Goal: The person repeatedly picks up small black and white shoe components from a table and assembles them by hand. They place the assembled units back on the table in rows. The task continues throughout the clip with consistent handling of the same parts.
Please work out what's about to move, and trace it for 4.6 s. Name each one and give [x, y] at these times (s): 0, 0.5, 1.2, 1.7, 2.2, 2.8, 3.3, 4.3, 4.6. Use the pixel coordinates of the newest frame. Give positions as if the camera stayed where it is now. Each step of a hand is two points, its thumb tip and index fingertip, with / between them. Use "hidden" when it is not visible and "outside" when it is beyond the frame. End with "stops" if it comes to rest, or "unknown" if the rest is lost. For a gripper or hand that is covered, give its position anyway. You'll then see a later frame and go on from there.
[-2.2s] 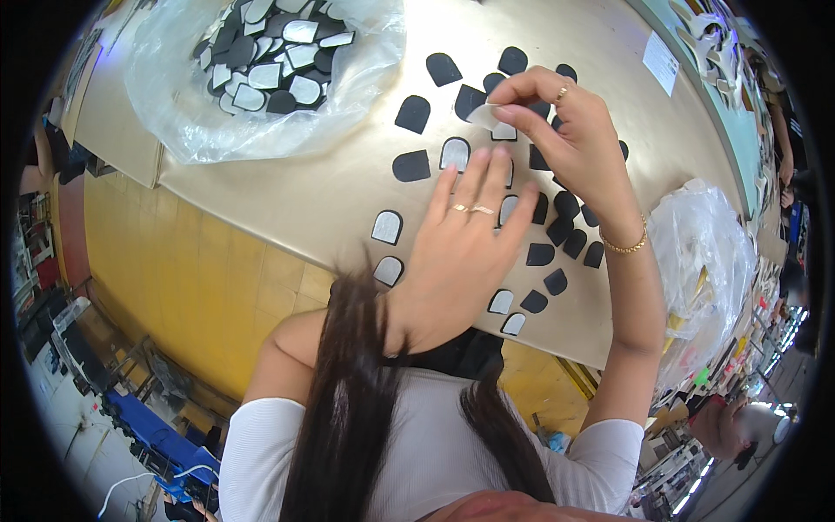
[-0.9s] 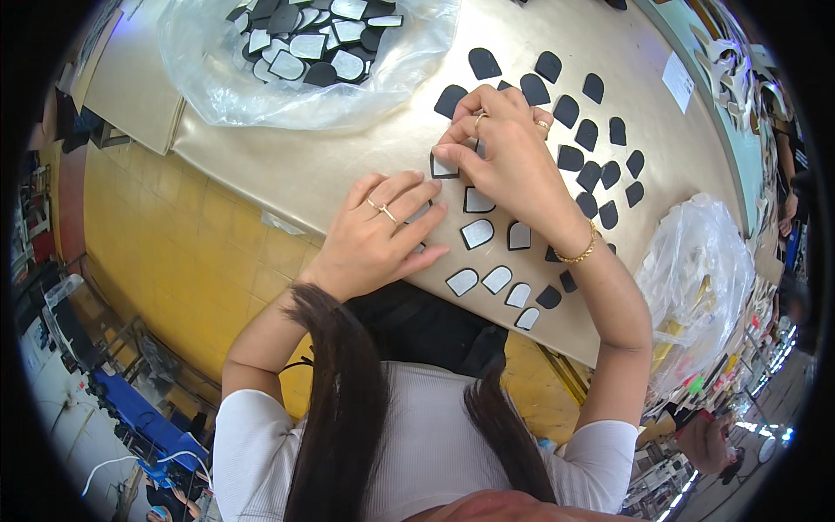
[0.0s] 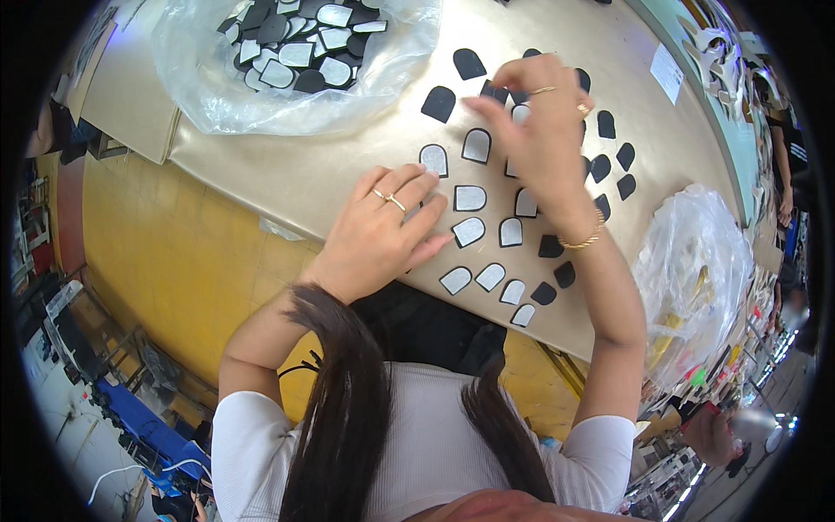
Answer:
white arch-shaped insert: [521, 114] [523, 120] [540, 131] [565, 204] [546, 199] [539, 201] [547, 196] stops
small stack of white inserts: hidden hidden hidden hidden hidden hidden hidden [682, 281] [622, 312]
left hand: [436, 235]/[441, 199] [506, 192]/[514, 143] [503, 190]/[514, 144] [515, 257]/[540, 216] [508, 259]/[529, 218] [514, 256]/[535, 212] [516, 244]/[542, 204] [523, 259]/[551, 225] [589, 322]/[602, 271]
right hand: [469, 106]/[491, 84] [526, 117]/[529, 106] [548, 133]/[549, 120] [568, 199]/[572, 196] [543, 192]/[548, 192] [541, 195]/[550, 190] [642, 244]/[655, 235] [677, 283]/[678, 289] [609, 317]/[613, 323]

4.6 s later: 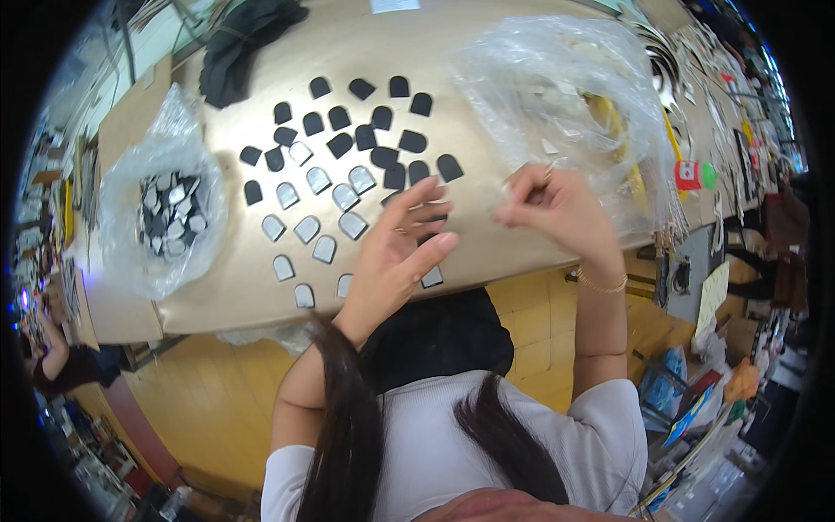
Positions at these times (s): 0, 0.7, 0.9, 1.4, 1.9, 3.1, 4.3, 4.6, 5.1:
small stack of white inserts: [509, 196] [396, 257] [403, 260] [412, 264] [411, 277] [400, 278] [394, 272] [386, 272] [388, 270]
white arch-shaped insert: hidden hidden hidden hidden hidden [449, 281] [430, 252] [422, 257] [422, 257]
left hand: [451, 235]/[442, 184] [392, 227]/[421, 218] [381, 228]/[422, 217] [388, 244]/[434, 228] [385, 259]/[439, 259] [419, 283]/[422, 271] [409, 270]/[422, 259] [393, 258]/[414, 259] [398, 256]/[417, 257]
right hand: [495, 211]/[514, 212] [414, 252]/[420, 238] [487, 217]/[492, 212] [485, 241]/[491, 193] [437, 266]/[423, 259] [464, 275]/[464, 277] [438, 242]/[427, 229] [445, 247]/[439, 233] [436, 259]/[432, 254]

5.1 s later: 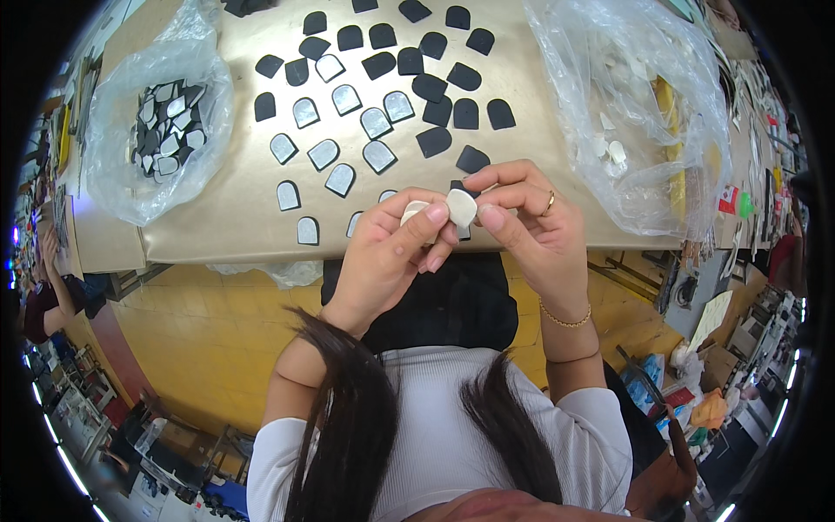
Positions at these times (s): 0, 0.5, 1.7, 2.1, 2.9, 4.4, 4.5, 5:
small stack of white inserts: [416, 215] [417, 219] [422, 211] [423, 216] [424, 225] [393, 232] [394, 234] hidden
white arch-shaped insert: [461, 207] [470, 209] [493, 185] [487, 194] [447, 221] [507, 210] [514, 172] hidden
white arch-shaped insert: hidden hidden hidden hidden hidden [431, 221] [430, 223] [465, 199]
left hand: [433, 202]/[452, 207] [442, 210]/[456, 208] [419, 192]/[447, 169] [427, 202]/[451, 185] [435, 222]/[418, 148] [425, 214]/[429, 220] [427, 220]/[431, 221] [439, 254]/[438, 245]
right hand: [477, 214]/[473, 207] [477, 213]/[481, 208] [495, 194]/[496, 178] [508, 181]/[504, 178] [459, 226]/[456, 203] [511, 214]/[516, 199] [513, 167]/[521, 151] [470, 191]/[485, 197]

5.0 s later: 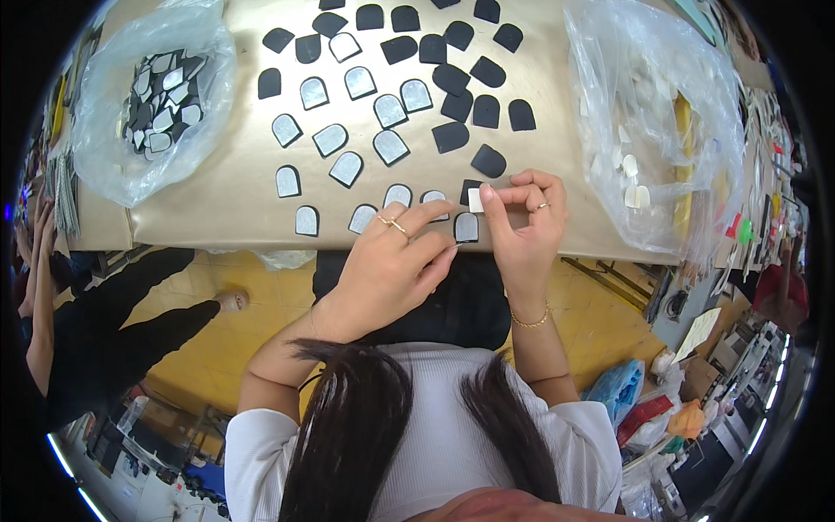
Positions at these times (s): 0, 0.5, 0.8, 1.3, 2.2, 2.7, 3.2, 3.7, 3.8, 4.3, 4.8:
white arch-shaped insert: hidden hidden hidden hidden [483, 197] [490, 160] [492, 154] stops
white arch-shaped insert: hidden hidden hidden hidden hidden hidden hidden hidden hidden [489, 161] [459, 146]
left hand: [444, 254]/[444, 245] [444, 258]/[443, 249] [445, 257]/[443, 245] [438, 250]/[443, 242] [448, 248]/[449, 241] [452, 241]/[453, 232] [458, 231]/[460, 219] [454, 225]/[460, 211] [455, 226]/[461, 210] [461, 234]/[461, 223] [446, 228]/[449, 216]
right hand: [481, 191]/[495, 198] [480, 187]/[490, 196] [477, 186]/[488, 199] [473, 185]/[487, 195] [483, 207]/[493, 205] [496, 157]/[503, 172] [495, 159]/[502, 173] [504, 161]/[524, 159] [504, 166]/[520, 153] [489, 178]/[494, 168] [461, 132]/[463, 129]

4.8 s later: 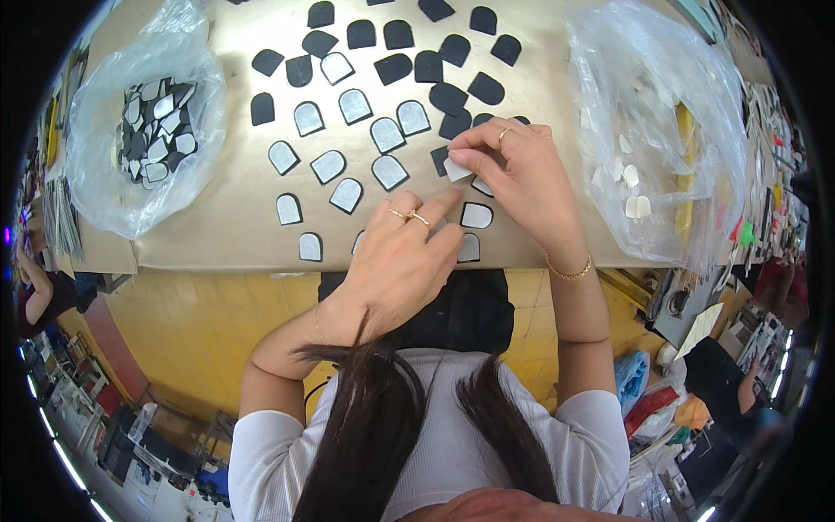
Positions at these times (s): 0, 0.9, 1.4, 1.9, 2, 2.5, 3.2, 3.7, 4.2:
white arch-shaped insert: [483, 187] [483, 187] [483, 187] [497, 180] stops
white arch-shaped insert: hidden hidden hidden hidden hidden hidden [564, 136] [560, 125] [533, 137]
left hand: [448, 247]/[450, 237] [433, 235]/[434, 224] [448, 218]/[449, 205] [468, 246]/[469, 234] [467, 244]/[467, 233] [462, 239]/[464, 232] [464, 241]/[473, 225] [503, 231]/[507, 220] [503, 218]/[509, 204]
right hand: [460, 152]/[462, 148] [450, 159]/[451, 149] [507, 192]/[516, 166] [497, 195]/[503, 167] [499, 195]/[505, 168] [509, 197]/[507, 171] [565, 149]/[564, 153] [552, 131]/[558, 119] [535, 131]/[538, 131]

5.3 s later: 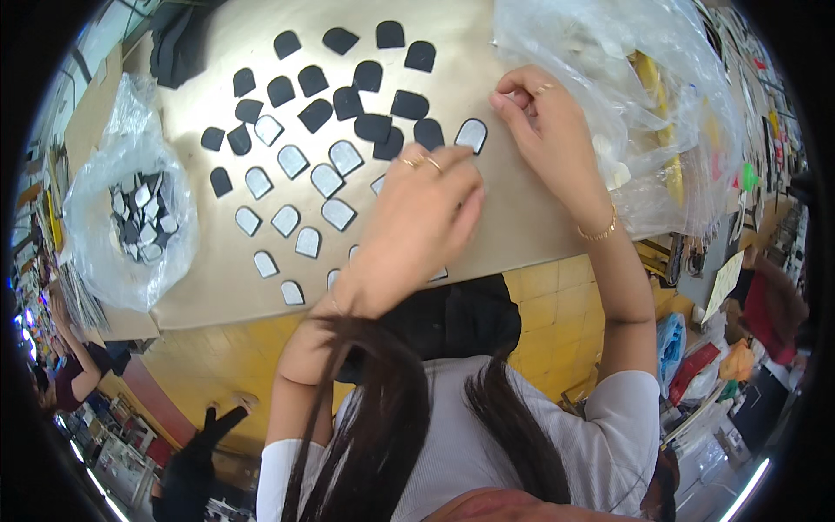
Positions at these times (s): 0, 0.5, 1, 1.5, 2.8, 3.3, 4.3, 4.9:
white arch-shaped insert: hidden [427, 237] [425, 237] [424, 237] [444, 143] [421, 143] [415, 136] [415, 136]
left hand: [467, 198]/[464, 188] [419, 296]/[418, 286] [428, 298]/[424, 287] [427, 298]/[425, 288] [430, 292]/[431, 280] [439, 240]/[436, 230] [438, 218]/[437, 207] [397, 197]/[404, 175]
right hand: [486, 107]/[502, 100] [444, 235]/[450, 218] [446, 233]/[453, 219] [447, 234]/[454, 222] [459, 140]/[458, 129] [442, 129]/[442, 123] [433, 113]/[457, 88] [421, 168]/[417, 154]

